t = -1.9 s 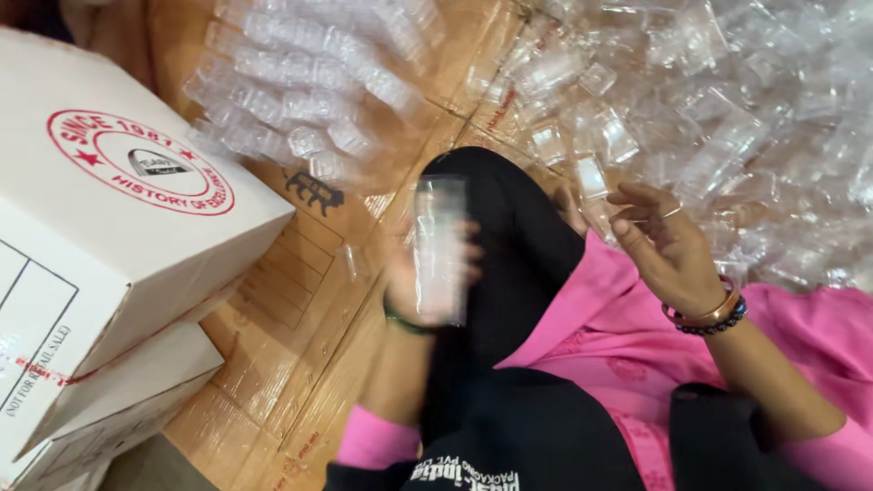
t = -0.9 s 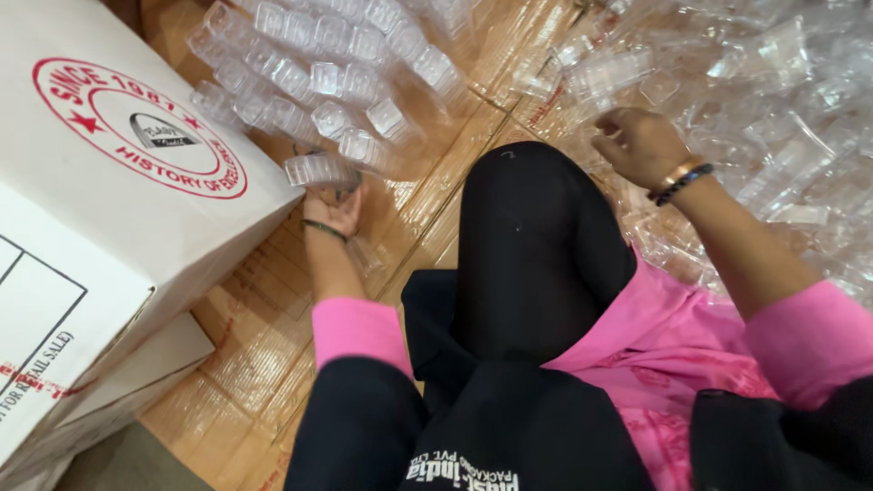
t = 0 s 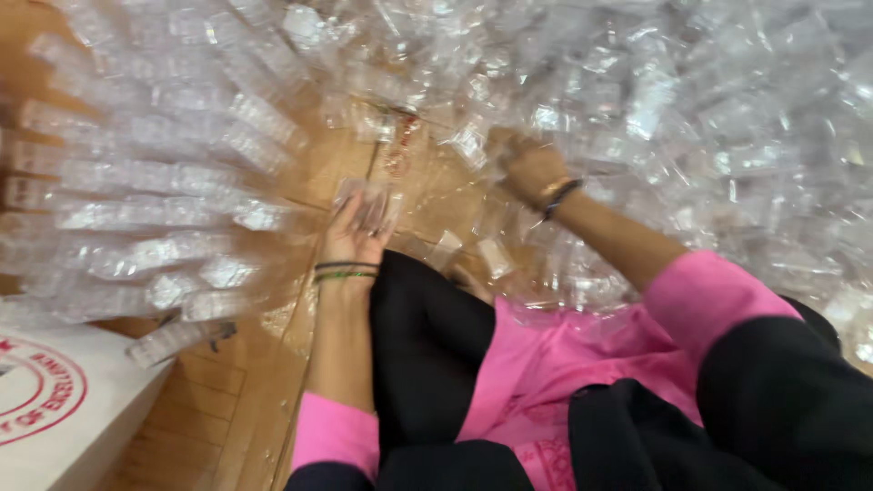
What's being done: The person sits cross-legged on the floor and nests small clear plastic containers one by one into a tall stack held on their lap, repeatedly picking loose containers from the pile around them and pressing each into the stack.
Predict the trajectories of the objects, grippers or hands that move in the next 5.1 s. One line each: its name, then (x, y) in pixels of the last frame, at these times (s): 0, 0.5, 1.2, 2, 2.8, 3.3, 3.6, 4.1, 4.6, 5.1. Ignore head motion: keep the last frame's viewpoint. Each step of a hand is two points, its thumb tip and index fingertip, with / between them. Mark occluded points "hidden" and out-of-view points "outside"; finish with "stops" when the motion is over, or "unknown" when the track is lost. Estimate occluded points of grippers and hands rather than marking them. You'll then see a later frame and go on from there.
stack of clear plastic containers: (366, 211) (595, 316) (552, 289) (586, 330) (574, 293) (558, 294) (531, 290) (545, 286) (436, 328) (246, 363)
left hand: (355, 199)/(353, 190) (597, 356)/(568, 283) (559, 286)/(552, 232) (612, 303)/(614, 248) (508, 244)/(519, 217) (494, 253)/(522, 239) (465, 243)/(510, 220) (482, 252)/(507, 220) (392, 297)/(433, 279) (234, 337)/(268, 333)
right hand: (498, 180)/(503, 164) (595, 326)/(594, 327) (559, 251)/(557, 255) (619, 260)/(591, 268) (565, 333)/(607, 286) (561, 338)/(592, 302) (574, 353)/(574, 307) (548, 356)/(585, 310) (516, 408)/(534, 346) (585, 236)/(660, 170)

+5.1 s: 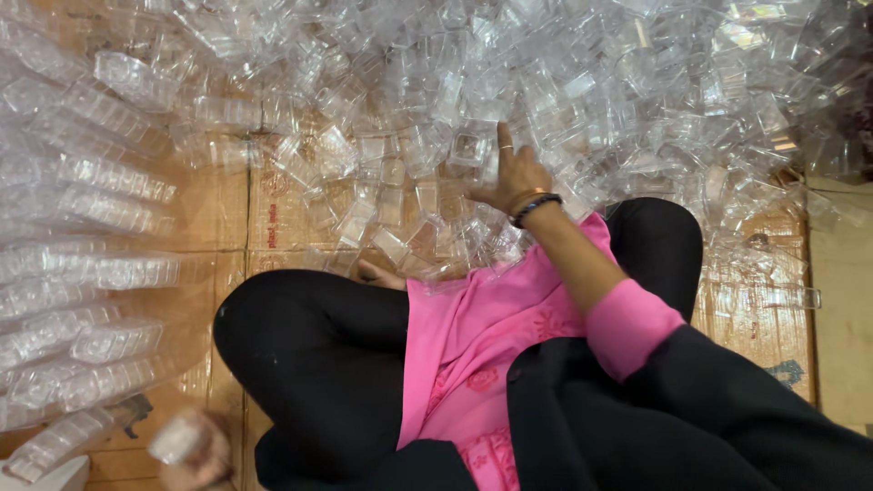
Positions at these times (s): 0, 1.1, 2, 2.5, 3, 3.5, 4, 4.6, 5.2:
stack of clear plastic containers: (180, 439) (104, 416) stops
stack of clear plastic containers: hidden (553, 178) (476, 237) (479, 237) (495, 250) (445, 270) (426, 253) (443, 242) (455, 252)
left hand: (156, 416)/(197, 400) (420, 207)/(413, 202) (451, 282)/(423, 242) (441, 282)/(426, 250) (456, 300)/(443, 271) (426, 243)/(392, 209) (385, 228)/(349, 225) (407, 247)/(430, 231) (381, 275)/(420, 265)
right hand: (470, 198)/(510, 119) (533, 198)/(583, 152) (510, 258)/(499, 231) (516, 262)/(504, 238) (525, 261)/(513, 260) (566, 204)/(565, 209) (457, 286)/(452, 251) (464, 260)/(459, 227) (516, 221)/(505, 220)

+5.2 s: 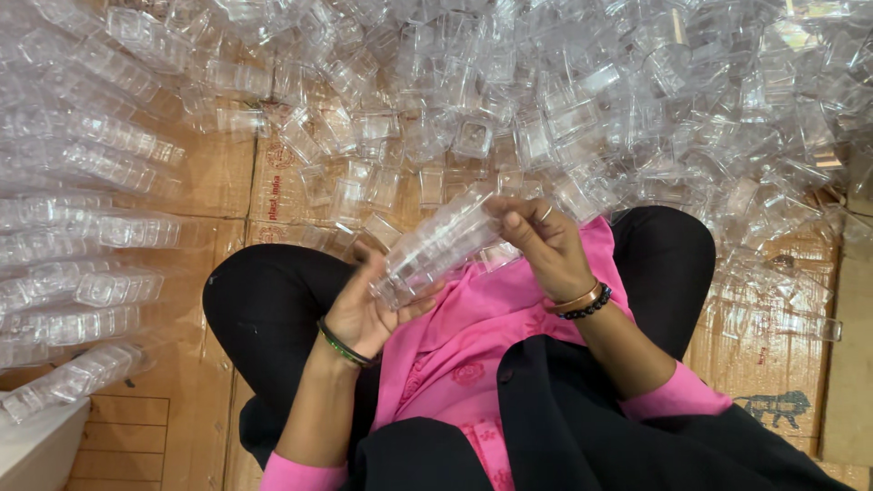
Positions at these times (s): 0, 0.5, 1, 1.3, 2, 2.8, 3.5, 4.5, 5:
stack of clear plastic containers: (436, 248) (434, 259) (257, 395) (122, 450) (89, 393) stops
stack of clear plastic containers: hidden hidden hidden hidden hidden (324, 176) (251, 199) (330, 287) (435, 302)
left hand: (369, 261)/(412, 253) (420, 302)/(414, 247) (325, 332)/(305, 324) (173, 396)/(141, 410) (262, 333)/(249, 315) (366, 223)/(344, 121) (275, 207)/(222, 171) (300, 262)/(330, 226) (443, 292)/(429, 226)
right hand: (513, 219)/(503, 217) (514, 255)/(500, 237) (363, 293)/(345, 280) (347, 169)/(345, 149) (379, 138)/(379, 130) (368, 170)/(373, 164) (358, 191)/(351, 168) (394, 206)/(390, 176) (454, 256)/(448, 257)

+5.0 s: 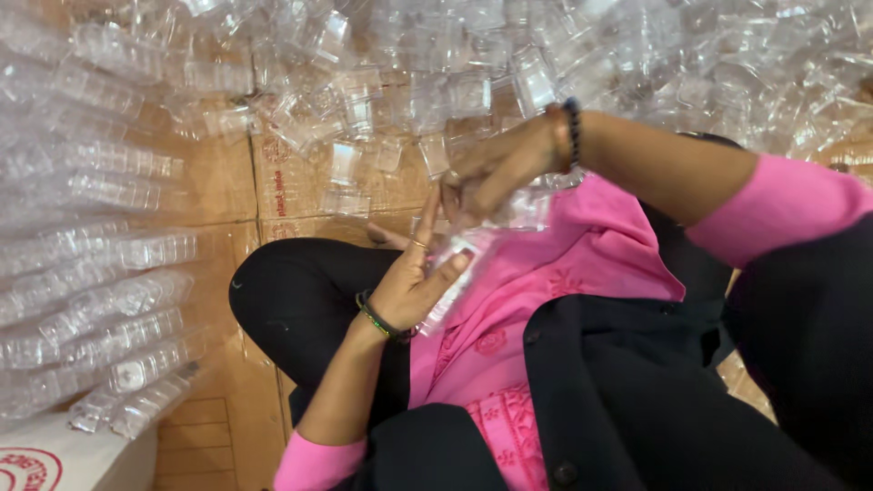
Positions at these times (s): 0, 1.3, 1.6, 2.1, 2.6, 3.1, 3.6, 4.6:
stack of clear plastic containers: (453, 280) (425, 201) (432, 211) (423, 224) (282, 345) (212, 381) (174, 379) (174, 379)
left hand: (461, 265)/(436, 199) (323, 186)/(337, 142) (318, 200)/(338, 163) (323, 208)/(342, 173) (215, 343)/(258, 287) (202, 360)/(229, 342) (267, 261)/(245, 257) (457, 255)/(401, 189)
right hand: (466, 227)/(461, 227) (462, 276)/(462, 205) (474, 263)/(493, 203) (480, 267)/(502, 255) (431, 307)/(416, 281) (445, 65)/(440, 65) (390, 130)/(381, 127) (444, 222)/(442, 229)

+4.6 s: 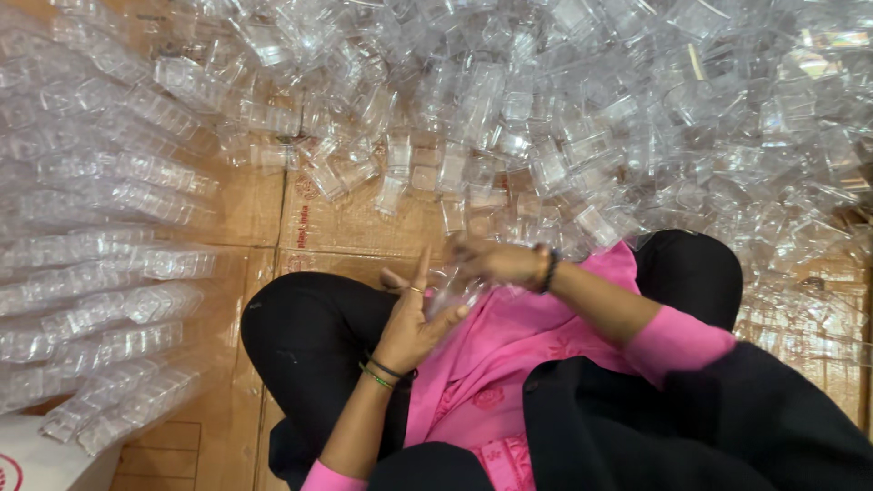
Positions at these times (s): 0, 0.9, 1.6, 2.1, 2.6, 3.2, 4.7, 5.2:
stack of clear plastic containers: (453, 292) (393, 302) (479, 284) (448, 219) (443, 249) (441, 267) (457, 302) (418, 257)
left hand: (467, 311)/(425, 242) (355, 253)/(400, 238) (444, 240)/(449, 204) (385, 209)/(368, 168) (340, 215)/(374, 189) (354, 219)/(414, 196) (409, 241)/(441, 211) (346, 237)/(331, 190)
right hand: (456, 277)/(452, 283) (430, 159)/(420, 126) (467, 201)/(464, 193) (467, 299)/(469, 244) (475, 316)/(499, 268) (476, 331)/(480, 320) (468, 220)/(453, 226) (445, 314)/(457, 256)

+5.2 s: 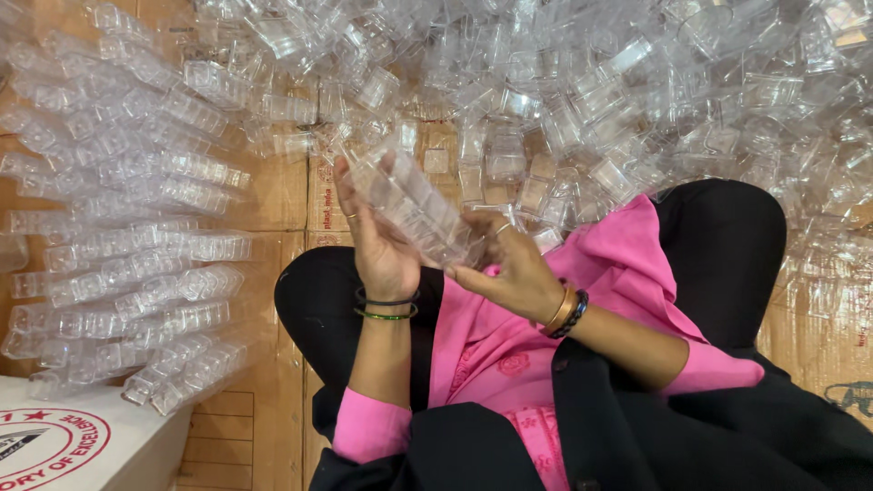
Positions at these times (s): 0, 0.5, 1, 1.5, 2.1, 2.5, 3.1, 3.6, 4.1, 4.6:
stack of clear plastic containers: (413, 211) (411, 230) (279, 349) (237, 327) (215, 326) stops
stack of clear plastic containers: hidden hidden hidden hidden hidden (410, 125) (457, 219) (382, 206) (370, 211) (430, 236)
left hand: (353, 204)/(339, 162) (348, 213)/(393, 175) (260, 341)/(271, 325) (251, 313)/(252, 297) (388, 101)/(362, 59) (398, 121)/(378, 118) (484, 237)/(438, 201) (374, 177)/(356, 171) (334, 189)/(346, 171) (422, 208)/(420, 176)
right hand: (454, 273)/(464, 218) (438, 297)/(461, 237) (437, 201)/(444, 182) (330, 174)/(316, 151) (374, 196)/(358, 181) (496, 163)/(484, 171) (483, 215)/(484, 219) (415, 143)/(397, 120) (418, 197)/(423, 176) (454, 163)/(448, 162)

